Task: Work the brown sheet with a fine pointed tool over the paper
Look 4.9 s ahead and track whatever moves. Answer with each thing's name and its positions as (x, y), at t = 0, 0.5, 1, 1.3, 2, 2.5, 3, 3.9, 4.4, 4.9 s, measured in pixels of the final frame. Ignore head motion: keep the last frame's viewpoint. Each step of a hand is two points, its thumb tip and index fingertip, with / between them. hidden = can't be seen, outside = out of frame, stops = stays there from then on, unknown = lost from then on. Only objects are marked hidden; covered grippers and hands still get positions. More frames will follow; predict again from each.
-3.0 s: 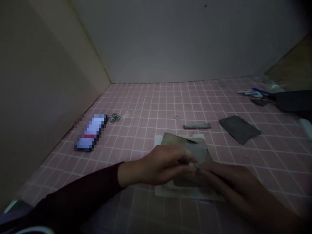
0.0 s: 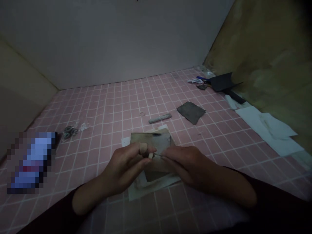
small thin metal piece: (157, 155) (159, 157) (159, 157) (162, 163) (159, 158) (160, 158) (158, 155) (157, 160) stops
left hand: (149, 160)/(153, 156) (150, 163)/(155, 157) (150, 163)/(154, 160) (149, 164)/(158, 164) (150, 164)/(154, 160) (151, 164)/(155, 160) (149, 162)/(154, 157) stops
right hand: (167, 161)/(169, 172) (167, 163)/(169, 172) (167, 162)/(168, 171) (162, 169)/(170, 182) (167, 163)/(167, 171) (166, 163)/(170, 172) (167, 162)/(172, 172) (164, 164)/(170, 176) (165, 165)/(172, 177) (165, 165)/(173, 177)

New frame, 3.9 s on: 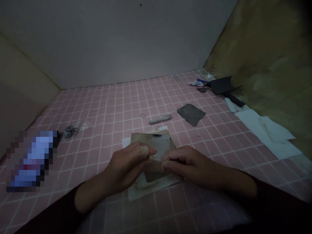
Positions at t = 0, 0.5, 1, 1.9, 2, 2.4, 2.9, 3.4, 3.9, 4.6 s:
left hand: (147, 162)/(154, 157) (147, 162)/(154, 157) (147, 161)/(153, 156) (149, 165)/(159, 161) (150, 164)/(157, 160) (149, 165)/(157, 163) (149, 164)/(157, 161) (148, 163)/(156, 159) (147, 161)/(153, 156) (146, 157)/(150, 154)
right hand: (164, 164)/(170, 177) (164, 165)/(171, 177) (165, 165)/(172, 177) (164, 171)/(172, 183) (165, 166)/(171, 176) (164, 170)/(174, 180) (163, 167)/(172, 178) (164, 165)/(177, 175) (165, 164)/(172, 174) (167, 163)/(172, 173)

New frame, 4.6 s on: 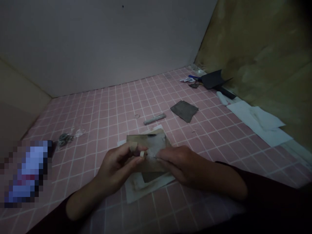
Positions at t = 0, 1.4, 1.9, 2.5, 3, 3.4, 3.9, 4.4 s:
small thin metal piece: (152, 157) (153, 157) (155, 159) (157, 165) (156, 165) (153, 156) (151, 155) (153, 158)
left hand: (141, 158)/(144, 154) (143, 163)/(148, 159) (146, 164)/(150, 160) (146, 167)/(153, 166) (142, 164)/(151, 161) (144, 159)/(146, 155) (146, 162)/(148, 154) (144, 162)/(147, 157)
right hand: (161, 162)/(167, 172) (162, 163)/(165, 172) (163, 164)/(167, 173) (159, 171)/(170, 182) (159, 170)/(169, 180) (166, 160)/(165, 167) (171, 160)/(163, 163) (165, 163)/(168, 171)

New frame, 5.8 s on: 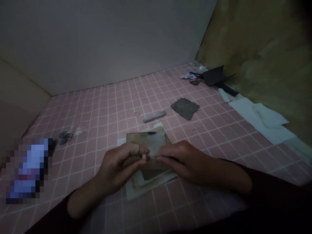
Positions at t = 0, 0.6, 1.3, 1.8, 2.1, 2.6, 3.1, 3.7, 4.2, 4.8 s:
small thin metal piece: (152, 157) (152, 153) (155, 161) (154, 160) (154, 159) (155, 163) (155, 163) (156, 162) (155, 163) (153, 155)
left hand: (144, 160)/(146, 155) (142, 157)/(144, 151) (145, 161)/(151, 156) (146, 162)/(153, 158) (147, 160)/(151, 158) (149, 164)/(153, 160) (148, 164)/(154, 161) (149, 165)/(155, 162) (147, 165)/(153, 162) (146, 163)/(148, 159)
right hand: (161, 160)/(169, 169) (162, 158)/(165, 166) (159, 166)/(172, 175) (159, 165)/(171, 175) (161, 163)/(169, 171) (160, 165)/(169, 174) (159, 166)/(168, 177) (160, 166)/(170, 176) (159, 167)/(169, 178) (163, 161)/(168, 170)

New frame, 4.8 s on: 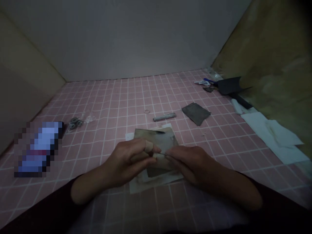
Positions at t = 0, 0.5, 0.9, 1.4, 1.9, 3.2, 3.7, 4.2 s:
small thin metal piece: (162, 154) (162, 152) (162, 153) (161, 155) (163, 159) (163, 162) (165, 162) (165, 160)
left hand: (155, 160)/(157, 156) (154, 157)/(156, 153) (153, 157)/(157, 153) (153, 156)/(157, 152) (154, 158)/(158, 154) (158, 161)/(162, 159) (158, 162)/(162, 160) (161, 167)/(162, 162)
right hand: (171, 161)/(175, 171) (172, 160)/(171, 167) (171, 159)/(173, 169) (170, 161)/(173, 169) (168, 164)/(176, 177) unknown

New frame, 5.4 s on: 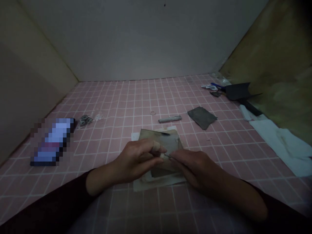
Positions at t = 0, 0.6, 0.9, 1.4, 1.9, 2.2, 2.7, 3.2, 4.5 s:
right hand: (175, 162)/(175, 170) (171, 165)/(178, 177) (175, 160)/(176, 168) (176, 161)/(179, 170) (174, 161)/(177, 170) (173, 164)/(180, 176) (174, 162)/(183, 174) (174, 160)/(180, 172) (174, 164)/(180, 175)

